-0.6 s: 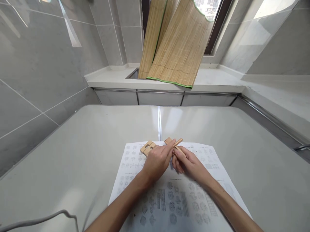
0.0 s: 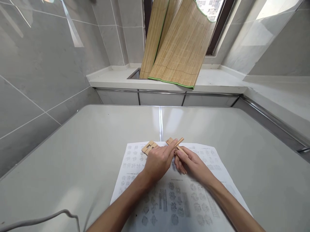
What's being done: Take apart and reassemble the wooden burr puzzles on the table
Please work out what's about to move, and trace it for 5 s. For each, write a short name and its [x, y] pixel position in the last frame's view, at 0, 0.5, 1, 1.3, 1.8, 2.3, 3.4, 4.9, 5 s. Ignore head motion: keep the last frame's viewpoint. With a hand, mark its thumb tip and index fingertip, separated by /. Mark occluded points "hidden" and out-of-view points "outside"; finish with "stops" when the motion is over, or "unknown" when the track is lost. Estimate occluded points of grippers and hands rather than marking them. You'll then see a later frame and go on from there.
dark wooden cross burr puzzle: [174, 145] [182, 152] [173, 148] [175, 153] [174, 154] [171, 155] [171, 156] [203, 135] [204, 137]
left hand: [174, 150]/[178, 141] [177, 152]/[181, 147] [169, 140]/[170, 146] [170, 142]/[172, 150] [169, 142]/[171, 151] [169, 142]/[173, 146] [170, 143]/[170, 153] [171, 144]/[179, 149] [172, 145]/[180, 151]
right hand: [179, 149]/[177, 159] [186, 150]/[188, 162] [182, 148]/[184, 160] [177, 157]/[175, 152] [182, 147]/[182, 148] [192, 140]/[184, 146] [181, 148]/[176, 150] [202, 139]/[203, 139] [202, 139]/[203, 138]

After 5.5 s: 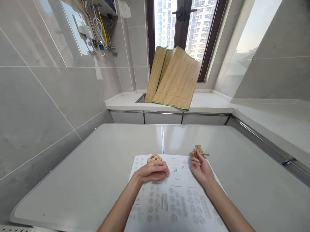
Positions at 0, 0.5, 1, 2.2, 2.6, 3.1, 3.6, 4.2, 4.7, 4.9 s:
light wooden burr puzzle: [154, 159] [154, 159] [155, 163] [158, 161] [159, 161] [160, 164] [161, 163] stops
light notched wooden block: hidden hidden hidden [168, 153] [167, 156] [165, 158] [161, 160] stops
left hand: [166, 166]/[163, 172] [145, 155]/[145, 156] [150, 169]/[160, 152] [161, 168]/[160, 154] [161, 168]/[161, 154] [162, 168]/[161, 154] [164, 172]/[163, 156] stops
right hand: [194, 151]/[197, 153] [184, 156]/[185, 159] [171, 167]/[170, 163] [173, 153]/[168, 148] [172, 154]/[167, 152] [167, 160]/[165, 158] stops

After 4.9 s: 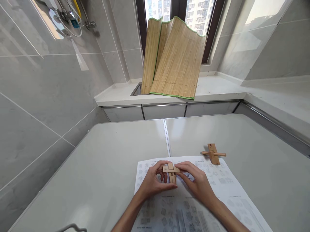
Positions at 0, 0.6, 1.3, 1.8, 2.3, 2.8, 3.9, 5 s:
light wooden burr puzzle: [171, 170] [171, 169] [163, 161] [163, 161] [167, 164] [170, 170] [172, 172] [200, 154]
light notched wooden block: [171, 169] [171, 168] [162, 159] [162, 159] [166, 162] hidden hidden hidden
light wooden block with logo: [173, 178] [173, 178] [177, 172] [179, 165] [178, 168] [178, 168] hidden hidden
left hand: [178, 188]/[173, 166] [177, 185]/[172, 165] [170, 170]/[162, 155] [170, 170]/[162, 156] [173, 175]/[166, 158] [175, 182]/[171, 162] [179, 184]/[173, 162] [173, 175]/[171, 161]
right hand: [180, 172]/[174, 168] [178, 172]/[175, 165] [175, 182]/[174, 165] [181, 171]/[174, 158] [179, 171]/[175, 167] [180, 173]/[175, 168] [179, 168]/[180, 176] [201, 153]/[200, 160]

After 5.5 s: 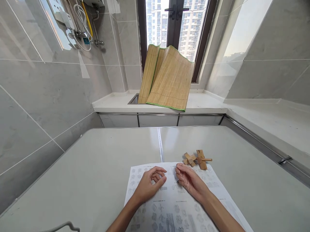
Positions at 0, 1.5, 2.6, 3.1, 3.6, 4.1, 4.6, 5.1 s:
dark wooden cross burr puzzle: [201, 160] [201, 160] [201, 160] [201, 157] [200, 155] [172, 174] [166, 178] [166, 178]
left hand: [166, 178]/[167, 174] [166, 177]/[167, 175] [167, 177]/[168, 177] [166, 177]/[168, 177] [167, 178]/[168, 179] [173, 195]/[166, 165] [173, 194]/[164, 167] [176, 205]/[164, 167]
right hand: [178, 166]/[181, 169] [179, 164]/[180, 167] [202, 157]/[204, 171] [200, 158]/[205, 168] [195, 156]/[193, 166] [168, 182]/[169, 189] [169, 185]/[173, 189] [174, 173]/[179, 184]

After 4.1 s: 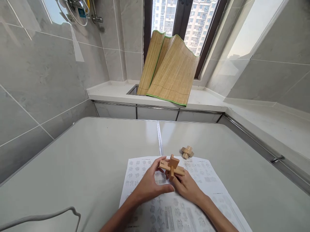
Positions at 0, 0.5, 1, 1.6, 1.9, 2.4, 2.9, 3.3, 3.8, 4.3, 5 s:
dark wooden cross burr puzzle: [172, 168] [167, 171] [167, 171] [165, 170] [166, 170] [166, 167] [166, 163] [169, 160] [177, 155] [173, 160] [173, 159]
dark notched wooden slat: hidden hidden hidden hidden hidden hidden [169, 162] [167, 164] [155, 157] [142, 156] [134, 157]
left hand: [174, 188]/[167, 158] [174, 188]/[164, 160] [177, 198]/[164, 160] [177, 194]/[163, 158] [178, 197]/[164, 158] [177, 188]/[165, 157] [170, 174]/[168, 161] [166, 167]/[162, 168] [156, 156]/[155, 158] [141, 155]/[142, 156] [132, 155]/[132, 157]
right hand: [168, 176]/[169, 182] [169, 178]/[173, 182] [175, 167]/[180, 177] [174, 165]/[173, 175] [174, 165]/[177, 176] [174, 166]/[173, 175] [175, 166]/[175, 175] [175, 163]/[174, 171] [182, 158]/[180, 161] [181, 159]/[178, 165] [180, 158]/[175, 154]

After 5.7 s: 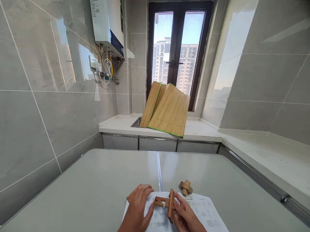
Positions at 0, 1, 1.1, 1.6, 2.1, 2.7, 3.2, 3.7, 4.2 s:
dark wooden cross burr puzzle: [170, 204] [172, 217] [173, 215] [173, 214] [179, 206] [164, 214] [157, 217] [148, 205] [146, 204]
dark notched wooden slat with logo: [162, 202] [167, 215] [167, 214] [167, 213] [156, 199] [156, 204] [157, 204] [148, 194] [146, 192]
left hand: [150, 203]/[153, 193] [163, 219]/[167, 214] [163, 218]/[167, 215] [164, 217]/[166, 215] [155, 205]/[156, 204] [152, 202]/[155, 205] [162, 217]/[163, 205] [152, 202]/[149, 189] [149, 199]/[146, 188]
right hand: [175, 198]/[168, 193] [173, 209]/[167, 202] [174, 208]/[167, 202] [173, 206]/[168, 200] [178, 201]/[177, 197] [166, 212]/[165, 206] [168, 214]/[163, 202] [170, 212]/[165, 206] [169, 211]/[165, 209]

